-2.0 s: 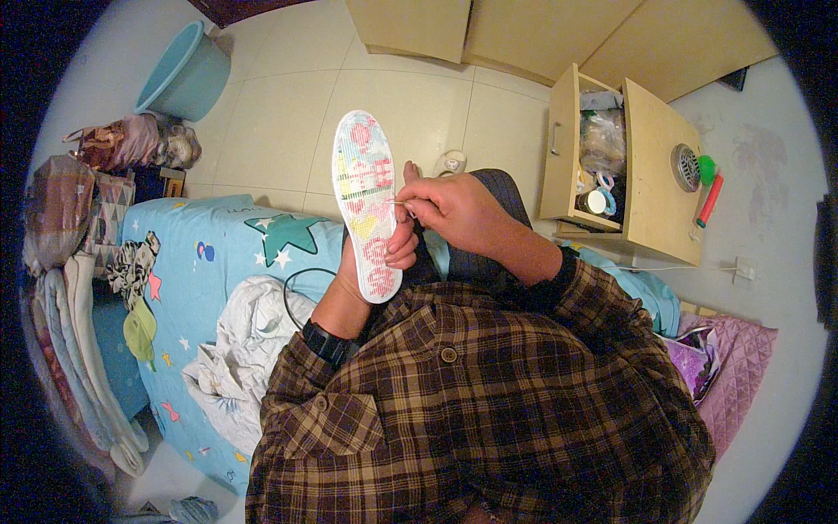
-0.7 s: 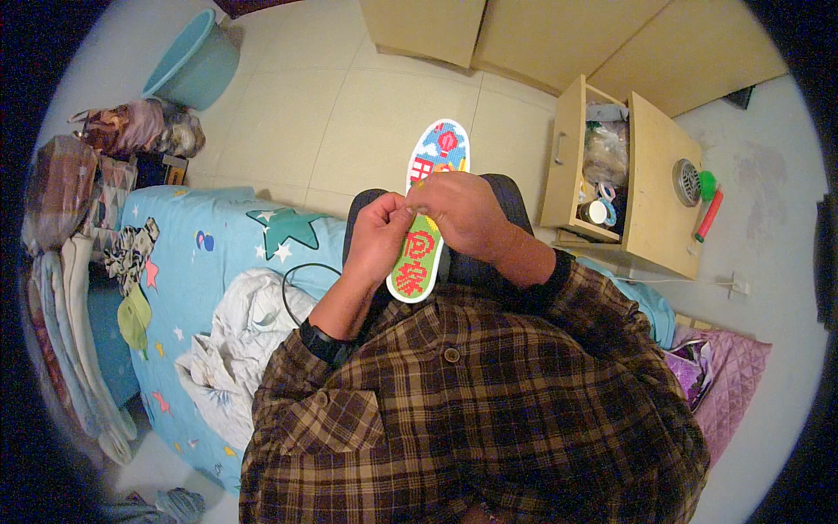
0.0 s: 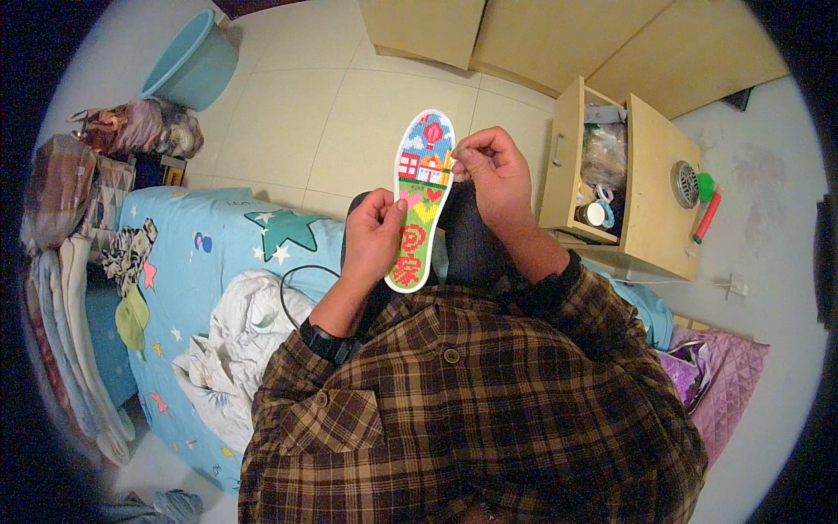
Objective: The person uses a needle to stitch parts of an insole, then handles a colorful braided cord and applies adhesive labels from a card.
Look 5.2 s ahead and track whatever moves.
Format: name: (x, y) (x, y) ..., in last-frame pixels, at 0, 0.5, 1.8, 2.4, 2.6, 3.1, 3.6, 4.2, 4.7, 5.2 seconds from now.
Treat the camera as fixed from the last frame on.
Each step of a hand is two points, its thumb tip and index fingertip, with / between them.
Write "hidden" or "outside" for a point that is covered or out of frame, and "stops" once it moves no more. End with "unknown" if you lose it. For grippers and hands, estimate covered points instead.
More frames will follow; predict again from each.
colorful embroidered insole: (420, 200) (418, 197) (422, 196) (444, 200) (443, 196) (444, 199) (421, 193) (433, 219) stops
sewing needle with thread: (452, 160) (422, 189) (420, 195) hidden hidden hidden (443, 164) (436, 235) (440, 235) (444, 240)
left hand: (403, 202)/(400, 213) (402, 200)/(403, 207) (406, 205)/(403, 206) (419, 204)/(423, 206) (421, 203)/(424, 208) (418, 205)/(422, 206) (407, 206)/(403, 173) (422, 247)/(427, 238) (423, 246)/(427, 241) (422, 251)/(428, 248)
right hand: (459, 153)/(457, 149) (436, 189)/(436, 184) (439, 182)/(443, 175) (443, 173)/(425, 175) (463, 150)/(441, 151) (478, 139)/(468, 139) (448, 167)/(446, 168) (453, 238)/(453, 231) stops

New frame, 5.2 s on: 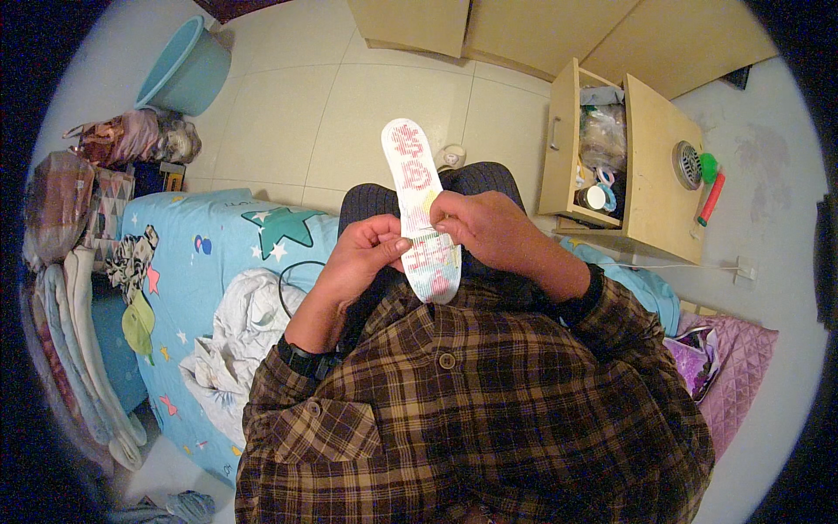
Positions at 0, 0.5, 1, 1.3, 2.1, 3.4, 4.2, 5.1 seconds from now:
colorful embroidered insole: (420, 212) (425, 216) (432, 220) (435, 226) (429, 221) (429, 244) (432, 250) (397, 215)
sewing needle with thread: (431, 228) (432, 232) (428, 237) hidden hidden (437, 170) (424, 158) hidden
left hand: (409, 241)/(416, 238) (414, 240)/(418, 242) (423, 243)/(429, 242) (427, 240)/(433, 238) (430, 234)/(435, 238) (426, 230)/(448, 220) (436, 235)/(442, 238) (383, 206)/(382, 208)
right hand: (443, 228)/(443, 218) (442, 231)/(446, 222) (435, 235)/(441, 221) (431, 236)/(436, 224) (442, 225)/(441, 216) (430, 174)/(427, 178) (416, 160)/(415, 162) (600, 311)/(598, 309)

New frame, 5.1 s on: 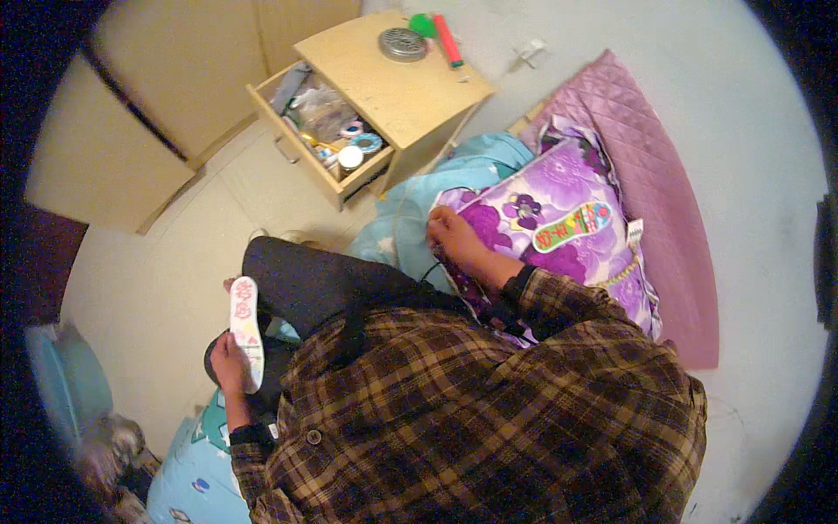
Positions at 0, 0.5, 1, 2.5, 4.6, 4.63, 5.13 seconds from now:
colorful embroidered insole: (245, 333) (237, 335) (233, 335) (230, 333) (246, 316) (243, 310) (239, 290)
black smartphone: hidden hidden hidden hidden (438, 334) (438, 334) (459, 357)
left hand: (231, 340)/(234, 340) (222, 341)/(230, 347) (220, 341)/(226, 346) (215, 338)/(223, 346) (228, 303)/(232, 309) (225, 297)/(230, 303) (224, 279)/(225, 283)
right hand: (427, 220)/(426, 221) (540, 211)/(543, 208) (507, 218)/(511, 213) (455, 341)/(458, 335) (430, 298)/(438, 283) (429, 296)/(439, 281) (476, 339)/(480, 327)

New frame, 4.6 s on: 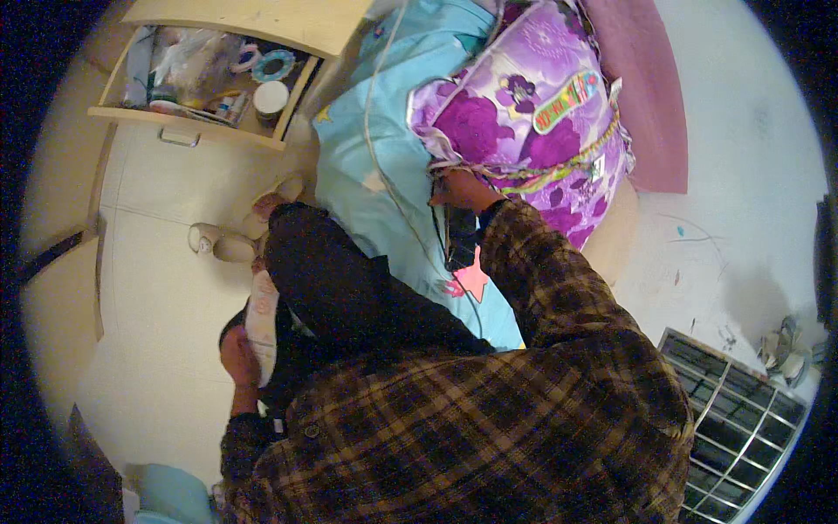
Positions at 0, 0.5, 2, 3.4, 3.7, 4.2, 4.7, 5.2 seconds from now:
colorful embroidered insole: (262, 327) (255, 325) (280, 349) (299, 363) (294, 372) stops
pink thread snips: (453, 287) (453, 287) (453, 287) (409, 290) (320, 369) (300, 378) (293, 378) (290, 375)
black smartphone: (461, 237) (486, 250) (433, 198) stops
left hand: (239, 333)/(243, 331) (231, 327)/(232, 326) (249, 348)/(244, 337) (271, 359)/(268, 358) (272, 375)/(270, 375) (268, 374)/(269, 375) (270, 370)/(269, 371) (270, 364)/(269, 365)
right hand: (434, 200)/(434, 178) (490, 223)/(488, 209) (503, 224)/(517, 212) (402, 284)/(393, 268) (328, 352)/(314, 342) (305, 361)/(302, 343) (297, 362)/(292, 346) (295, 364)/(291, 345)

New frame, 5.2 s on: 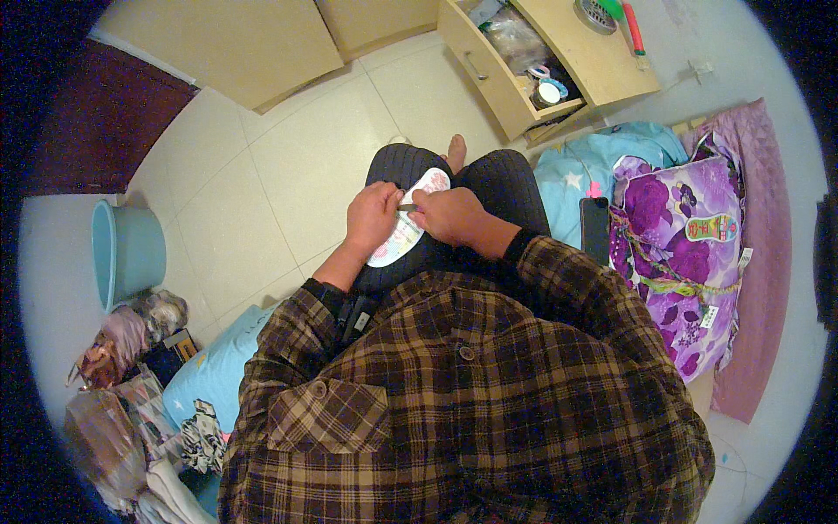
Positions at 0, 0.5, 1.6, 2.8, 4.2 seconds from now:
colorful embroidered insole: (409, 219) (408, 220) (408, 217) (408, 217) (433, 175)
pink thread snips: (411, 207) (409, 207) (448, 194) (541, 190) hidden
left hand: (399, 195)/(393, 200) (395, 192)/(391, 200) (343, 185)/(352, 192) (332, 181)/(330, 136) (377, 140)/(395, 140)
right hand: (415, 215)/(427, 205) (412, 215)/(425, 205) (446, 206)/(449, 186) (532, 191)/(532, 191) (484, 230)/(460, 231)

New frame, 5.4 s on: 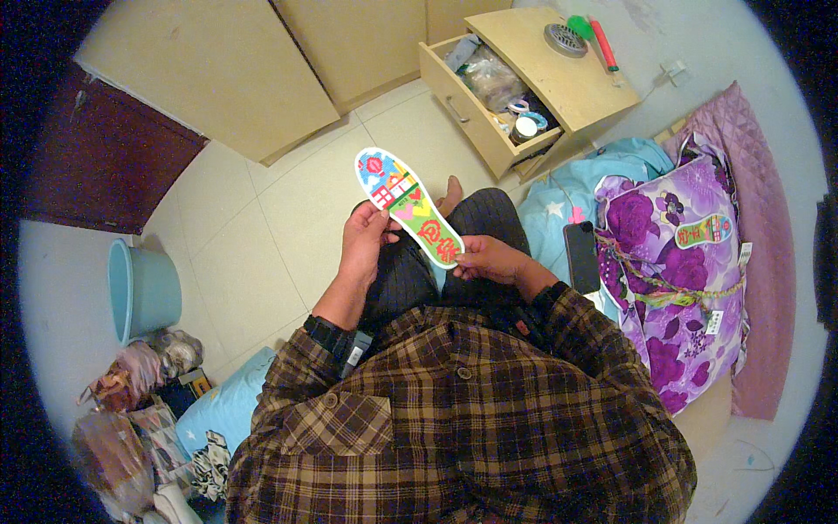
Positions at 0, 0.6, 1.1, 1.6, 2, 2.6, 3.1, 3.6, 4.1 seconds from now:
colorful embroidered insole: (410, 207) (408, 210) (402, 213) (404, 210) (395, 211) (400, 222) stops
left hand: (385, 211)/(393, 204) (386, 215)/(392, 209) (399, 228)/(403, 220) (400, 220)/(406, 214) (392, 217)/(397, 219) (394, 225)/(396, 230) stops
right hand: (455, 257)/(446, 257) (457, 256)/(448, 257) (447, 270)/(438, 269) (450, 258)/(439, 255) (430, 251)/(421, 251) (432, 244)/(423, 245) (435, 245)/(423, 243) (468, 232)/(454, 227) (630, 268)/(624, 266)

